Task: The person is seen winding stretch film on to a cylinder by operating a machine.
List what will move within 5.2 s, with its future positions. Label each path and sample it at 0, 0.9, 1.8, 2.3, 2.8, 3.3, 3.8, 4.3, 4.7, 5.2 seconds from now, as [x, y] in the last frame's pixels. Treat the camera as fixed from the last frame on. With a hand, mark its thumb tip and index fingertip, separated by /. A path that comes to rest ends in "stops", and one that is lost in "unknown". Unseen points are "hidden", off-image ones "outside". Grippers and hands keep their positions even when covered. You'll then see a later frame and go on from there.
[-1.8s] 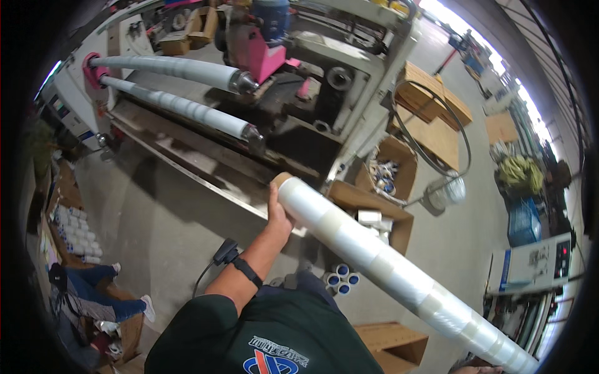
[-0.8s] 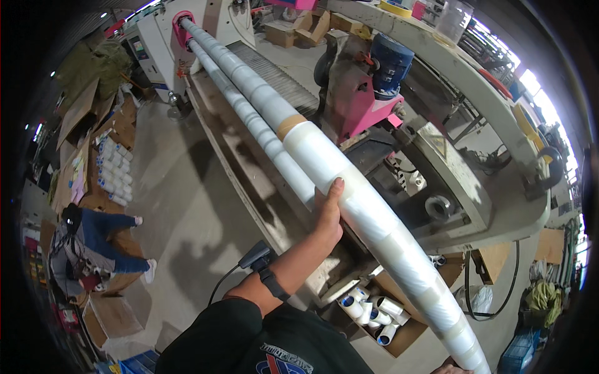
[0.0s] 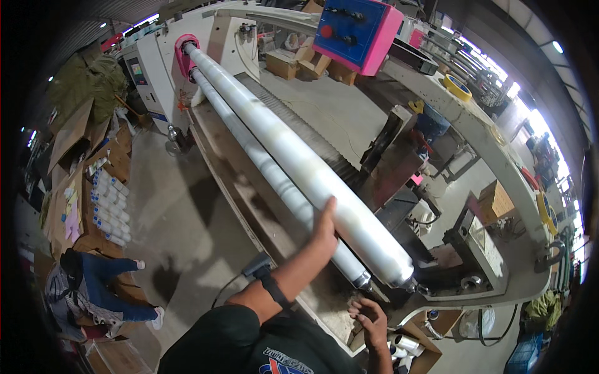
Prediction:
thick white stretch film roll: [295, 159] [271, 130] stops
thinner white stretch film roll: hidden hidden hidden hidden hidden hidden hidden outside outside [429, 368]
left hand: [330, 198]/[332, 195] [289, 184]/[293, 186] [356, 349]/[355, 350] outside unknown
right hand: [359, 315]/[363, 301] [338, 355]/[343, 351] outside outside unknown

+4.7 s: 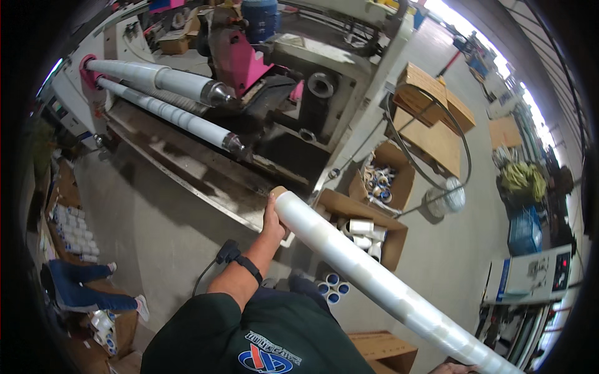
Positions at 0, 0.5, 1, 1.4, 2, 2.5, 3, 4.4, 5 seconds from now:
thinner white stretch film roll: [388, 290] [352, 219] [301, 179] [213, 133] [136, 99] [118, 86] [116, 85] [142, 98] [142, 98]
left hand: [269, 195]/[283, 194] [250, 151]/[237, 161] [228, 136]/[216, 149] [190, 176]/[193, 178] [133, 205]/[134, 207] [120, 179]/[122, 182] [102, 120]/[103, 118] outside outside
right hand: [468, 361]/[469, 346] [440, 275]/[433, 267] [412, 234]/[402, 228] [260, 162]/[259, 163] [208, 144]/[217, 124] [153, 119]/[167, 102] [155, 110]/[163, 104] [166, 228]/[168, 230] [174, 234]/[179, 237]

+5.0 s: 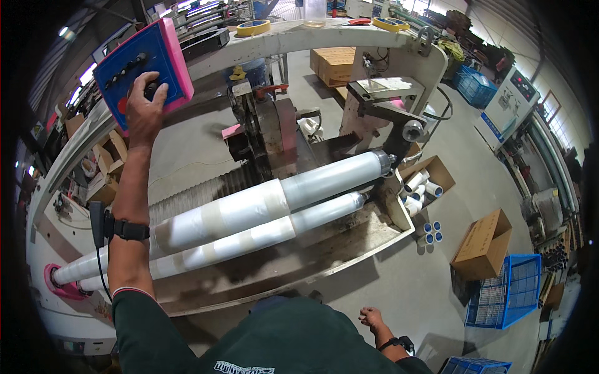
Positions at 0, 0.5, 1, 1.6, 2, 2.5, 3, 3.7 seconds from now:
right hand: [360, 311]/[361, 309] [355, 316]/[355, 316] [351, 321]/[352, 321] [358, 319]/[358, 318] stops

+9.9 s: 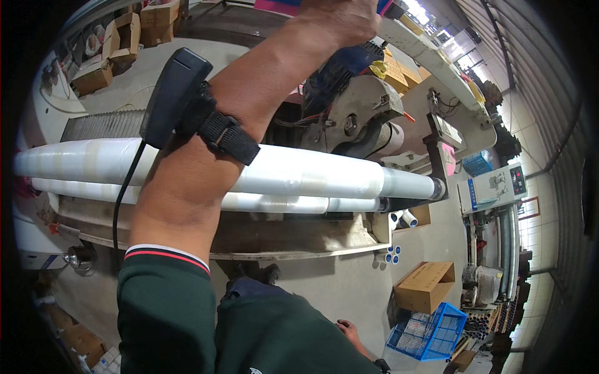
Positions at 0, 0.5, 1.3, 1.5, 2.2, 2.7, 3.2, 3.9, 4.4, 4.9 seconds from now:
left hand: [374, 7]/outside [364, 29]/[376, 10] [349, 1]/outside outside [348, 2]/outside outside outside [351, 22]/outside outside outside
right hand: [338, 325]/[338, 321] [329, 325]/[330, 321] [327, 322]/[326, 321] [330, 318]/[328, 316] [334, 316]/[333, 315] [334, 314]/[332, 312] [332, 313]/[331, 311] [331, 314]/[333, 315] [323, 312]/[322, 311] [321, 314]/[321, 314]

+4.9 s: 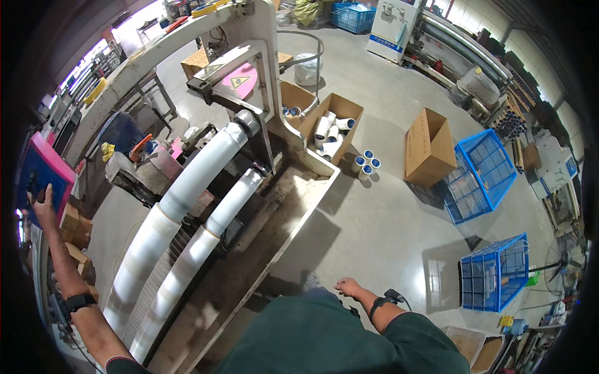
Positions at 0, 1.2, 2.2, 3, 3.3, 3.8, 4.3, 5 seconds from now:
left hand: [47, 185]/[36, 183] [53, 184]/[33, 191] [52, 184]/[33, 189] [52, 186]/[33, 190] [53, 184]/[34, 188] [52, 185]/[35, 189] [52, 185]/[35, 189] [61, 217]/[42, 214]

